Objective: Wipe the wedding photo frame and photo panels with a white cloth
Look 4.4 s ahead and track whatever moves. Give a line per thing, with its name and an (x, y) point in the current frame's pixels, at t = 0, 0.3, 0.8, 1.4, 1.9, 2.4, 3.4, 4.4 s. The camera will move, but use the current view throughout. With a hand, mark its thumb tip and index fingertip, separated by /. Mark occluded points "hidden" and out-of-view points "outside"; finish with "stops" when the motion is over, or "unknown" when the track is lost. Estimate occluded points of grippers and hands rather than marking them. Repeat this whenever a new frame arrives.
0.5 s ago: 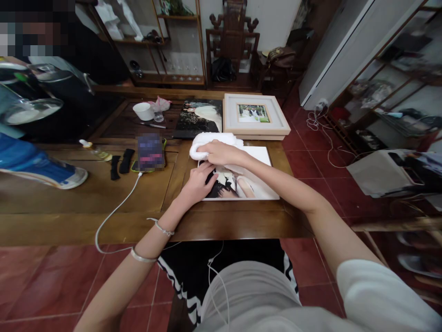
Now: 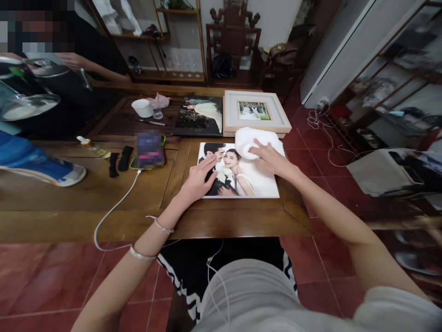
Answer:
white cloth: (247, 160) (266, 170) (262, 162) (264, 191) (259, 155) (261, 193) (260, 189) (251, 188)

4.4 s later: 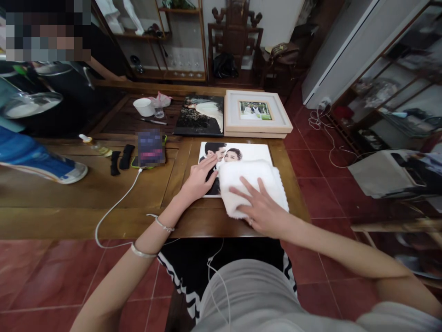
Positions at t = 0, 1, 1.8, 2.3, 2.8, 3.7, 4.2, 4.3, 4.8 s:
white cloth: (252, 188) (234, 187) (239, 148) (228, 145) (266, 154) (257, 153) (255, 192) (256, 178) (256, 155)
left hand: (219, 171)/(222, 158) (212, 164)/(218, 152) (219, 172)/(224, 162) (218, 171)/(223, 164) (219, 171)/(224, 161) (217, 169)/(220, 156) stops
right hand: (248, 213)/(235, 212) (237, 212)/(223, 215) (230, 159)/(219, 155) (221, 156)/(212, 156) (264, 169)/(253, 168) (255, 170)/(245, 167) (259, 217)/(247, 219) (256, 199)/(244, 198) (252, 172)/(241, 168)

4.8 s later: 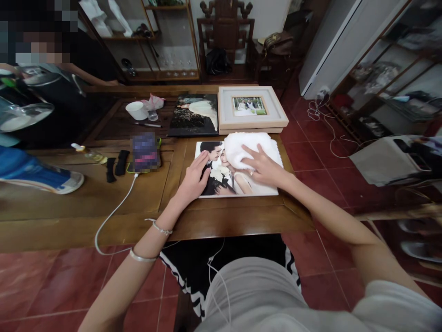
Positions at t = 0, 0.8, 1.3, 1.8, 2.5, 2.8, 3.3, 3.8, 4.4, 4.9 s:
white cloth: (252, 152) (256, 143) (257, 192) (249, 144) (254, 198) (256, 161) (253, 160) (243, 166) (239, 175) (260, 166)
right hand: (249, 169)/(238, 166) (249, 155)/(243, 156) (259, 216)/(247, 216) (244, 155)/(235, 155) (255, 223)/(243, 225) (253, 177)/(245, 177) (248, 178)/(238, 176) (239, 186)/(228, 184) (234, 199)/(222, 195) (253, 181)/(243, 177)

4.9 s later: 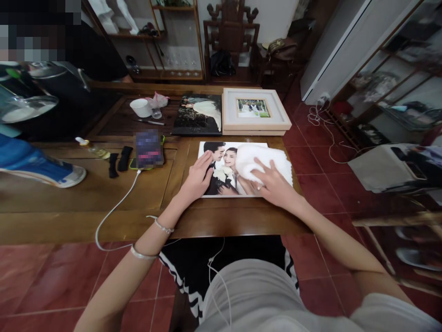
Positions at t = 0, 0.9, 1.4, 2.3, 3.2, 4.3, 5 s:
white cloth: (263, 167) (257, 164) (218, 142) (260, 192) (262, 182) (261, 196) (257, 161)
right hand: (255, 182)/(245, 177) (253, 179)/(246, 181) (204, 141)/(204, 146) (264, 215)/(255, 217) (263, 205)/(254, 205) (265, 220)/(257, 222) (252, 177)/(243, 175)

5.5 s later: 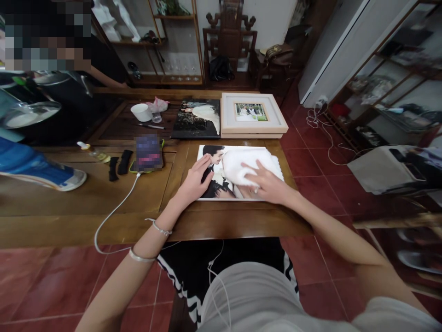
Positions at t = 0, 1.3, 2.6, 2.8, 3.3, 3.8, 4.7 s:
white cloth: (253, 167) (243, 153) (244, 189) (249, 183) (234, 167) (254, 173) (262, 150)
right hand: (249, 185)/(240, 185) (234, 168)/(225, 166) (239, 212)/(227, 211) (246, 204)/(235, 203) (227, 186)/(218, 184) (248, 189)/(238, 187) (253, 152)/(249, 153)

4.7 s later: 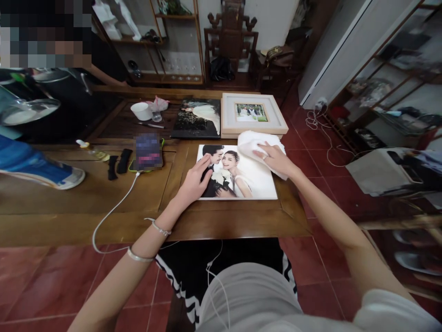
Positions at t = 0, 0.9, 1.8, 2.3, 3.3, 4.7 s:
white cloth: (262, 150) (257, 149) (254, 153) (252, 189) (241, 191) (259, 176)
right hand: (253, 153)/(248, 153) (249, 154)/(245, 152) (244, 161)/(239, 158) (247, 211)/(238, 210) (236, 216)/(225, 214) (255, 192)/(246, 194)

